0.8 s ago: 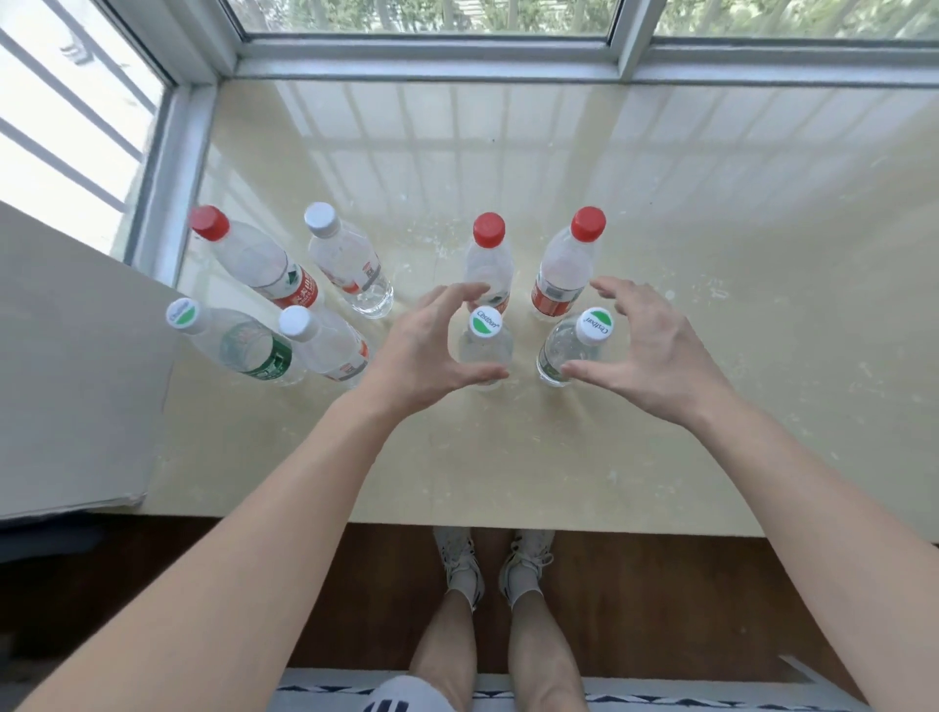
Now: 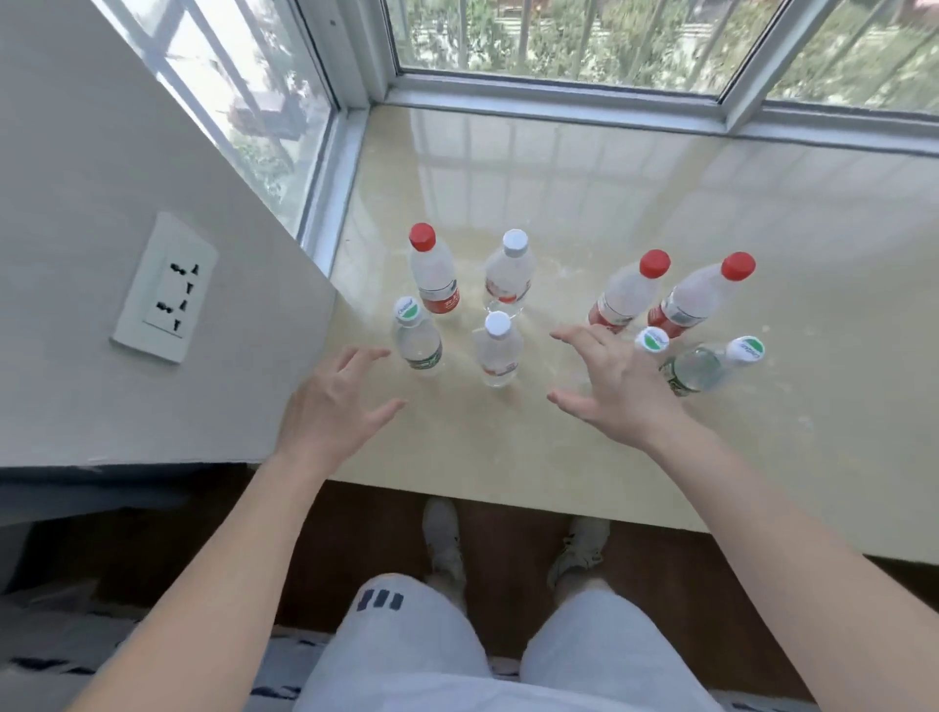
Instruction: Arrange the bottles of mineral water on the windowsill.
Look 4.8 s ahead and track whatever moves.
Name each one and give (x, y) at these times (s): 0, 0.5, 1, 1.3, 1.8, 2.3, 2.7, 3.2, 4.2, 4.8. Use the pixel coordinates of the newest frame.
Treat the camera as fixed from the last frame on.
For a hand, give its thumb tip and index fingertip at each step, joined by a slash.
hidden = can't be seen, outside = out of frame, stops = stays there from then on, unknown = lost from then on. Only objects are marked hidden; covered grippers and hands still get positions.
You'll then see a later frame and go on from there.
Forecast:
left hand: (403, 405)/(384, 357) (418, 353)/(400, 288) (425, 351)/(424, 308) (423, 356)/(422, 317) (423, 367)/(420, 315) (390, 316)/(377, 264) (440, 274)/(427, 223) (438, 280)/(437, 244) (434, 277)/(435, 232) (563, 256)/(574, 194)
right hand: (551, 395)/(555, 335) (469, 359)/(508, 315) (476, 372)/(493, 325) (481, 383)/(493, 331) (480, 389)/(500, 312) (519, 309)/(547, 260) (478, 285)/(510, 259) (491, 291)/(499, 257) (497, 306)/(512, 228) (792, 285)/(803, 224)

